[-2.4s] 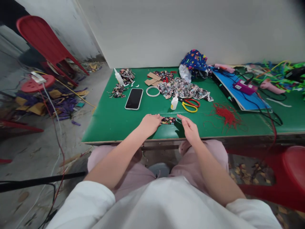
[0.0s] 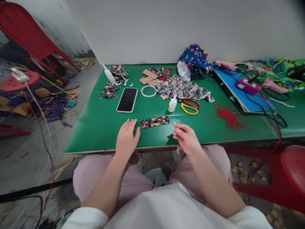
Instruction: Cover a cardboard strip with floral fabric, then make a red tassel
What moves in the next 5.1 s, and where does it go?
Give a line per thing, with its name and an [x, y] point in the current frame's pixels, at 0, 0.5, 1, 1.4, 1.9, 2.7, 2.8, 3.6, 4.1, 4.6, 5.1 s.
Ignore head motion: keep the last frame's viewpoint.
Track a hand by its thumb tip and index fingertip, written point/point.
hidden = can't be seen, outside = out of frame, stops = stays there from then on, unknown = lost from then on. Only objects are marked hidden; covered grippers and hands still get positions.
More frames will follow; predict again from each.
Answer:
floral fabric-covered cardboard strip: [155, 122] [155, 122] [155, 121] [155, 123] [157, 122] [158, 127] [158, 127] [161, 127] [160, 127] [156, 128] [156, 128]
left hand: [139, 128]/[137, 120] [138, 128]/[137, 118] [166, 136]/[159, 119] [166, 135]/[161, 119] [153, 125]/[157, 117] [158, 129]/[157, 123] [159, 129]/[157, 124] [162, 129]/[157, 125] [162, 128]/[157, 126] [152, 129]/[150, 123] [151, 129]/[150, 125]
right hand: [176, 129]/[176, 126] [177, 126]/[177, 128] [177, 119]/[175, 120] [162, 128]/[160, 118] [163, 122]/[158, 117] [161, 130]/[161, 123] [161, 129]/[161, 123] [164, 129]/[161, 122] [164, 127]/[162, 123] [159, 130]/[163, 123] [159, 129]/[164, 124]

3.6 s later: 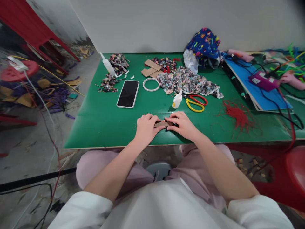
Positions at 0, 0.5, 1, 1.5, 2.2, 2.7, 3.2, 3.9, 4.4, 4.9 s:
floral fabric-covered cardboard strip: [163, 125] [162, 125] [158, 126] [158, 126] [157, 125] [157, 125] [158, 126] stops
left hand: [164, 127]/[159, 122] [165, 126]/[159, 123] [154, 127]/[152, 120] [153, 126]/[152, 122] [151, 128]/[148, 123] [151, 123]/[147, 123] [163, 151]/[162, 137] [167, 144]/[162, 128] [169, 142]/[160, 121] [181, 155]/[178, 130]
right hand: [167, 127]/[164, 119] [166, 124]/[165, 120] [161, 128]/[166, 120] [161, 127]/[166, 122] [162, 127]/[167, 122] [162, 127]/[167, 121] [171, 127]/[168, 120] [167, 125]/[167, 121] [172, 121]/[171, 122] [177, 118]/[174, 120]

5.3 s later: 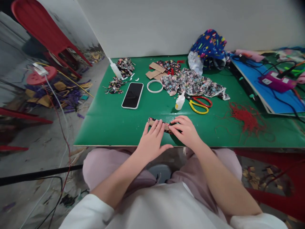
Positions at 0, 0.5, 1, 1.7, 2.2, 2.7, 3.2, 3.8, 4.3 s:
floral fabric-covered cardboard strip: [162, 125] [163, 126] [162, 126] [163, 126] [161, 126] [162, 127] [166, 128] [173, 131] [172, 117]
left hand: [172, 145]/[165, 124] [173, 145]/[166, 125] [169, 139]/[164, 122] [174, 147]/[173, 128] [178, 152]/[173, 128] [178, 155]/[175, 129] [163, 131]/[162, 124] [174, 138]/[170, 135] [177, 115]/[174, 120]
right hand: [171, 127]/[169, 128] [172, 126]/[169, 128] [172, 125]/[170, 128] [183, 124]/[175, 122] [181, 127]/[173, 127] [181, 124]/[176, 120] [169, 133]/[170, 125] [179, 126]/[178, 128] [175, 102]/[173, 105]

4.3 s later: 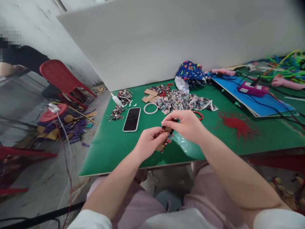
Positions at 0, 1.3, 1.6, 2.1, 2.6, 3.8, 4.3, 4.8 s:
floral fabric-covered cardboard strip: [165, 135] [149, 130] [145, 128] [142, 127] [143, 128] [144, 127] [141, 126] [144, 128]
scissors with red and yellow handles: [195, 114] [186, 118] [203, 111] [165, 125] [162, 127] [164, 126] [169, 125] [169, 131]
left hand: [169, 133]/[168, 138] [154, 134]/[154, 131] [151, 130]/[151, 127] [146, 130]/[149, 125] [147, 131]/[150, 126] [148, 130]/[151, 128] [145, 129]/[147, 128] [149, 131]/[153, 131]
right hand: [164, 123]/[163, 126] [191, 122]/[192, 120] [199, 117]/[200, 110] [162, 138]/[166, 122] [162, 136]/[165, 123] [165, 134]/[166, 123] [166, 137]/[166, 129] [168, 138]/[165, 137]

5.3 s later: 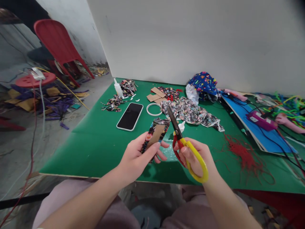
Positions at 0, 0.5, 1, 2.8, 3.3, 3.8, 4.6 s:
floral fabric-covered cardboard strip: [155, 137] [149, 133] [153, 137] [155, 138] [153, 138] [154, 138] [156, 139]
scissors with red and yellow handles: [183, 142] [186, 137] [189, 138] [213, 138] [181, 140] [182, 139] [188, 141]
left hand: [160, 143]/[163, 143] [156, 139]/[156, 140] [159, 143]/[161, 144] [161, 144]/[161, 144] [159, 144]/[161, 146] stops
right hand: [180, 149]/[176, 151] [181, 153]/[189, 135] [188, 149]/[195, 133] [198, 145]/[206, 129] [185, 150]/[186, 137] [187, 147]/[188, 137] [190, 151]/[193, 140]

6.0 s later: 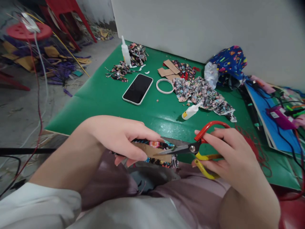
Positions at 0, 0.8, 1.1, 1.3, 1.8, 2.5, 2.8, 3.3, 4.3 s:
floral fabric-covered cardboard strip: [149, 151] [149, 153] [150, 155] [150, 152] [153, 137] [167, 131] stops
scissors with red and yellow handles: [195, 148] [194, 149] [195, 151] [218, 141] [209, 141] [204, 136] [203, 136] [202, 137] [197, 132]
left hand: [147, 162]/[159, 161] [146, 163]/[158, 163] [147, 165]/[162, 165] [148, 163]/[161, 162] [157, 146]/[163, 141] [173, 136]/[174, 132] [174, 136]/[174, 134] [173, 137]/[173, 136] [169, 136]/[174, 133]
right hand: [197, 156]/[199, 138] [199, 155]/[197, 139] [206, 151]/[200, 143] [210, 147]/[212, 132] [202, 154]/[211, 137] [198, 143]/[214, 141] [200, 141]/[213, 145] [196, 142]/[216, 151] [188, 147]/[201, 137]

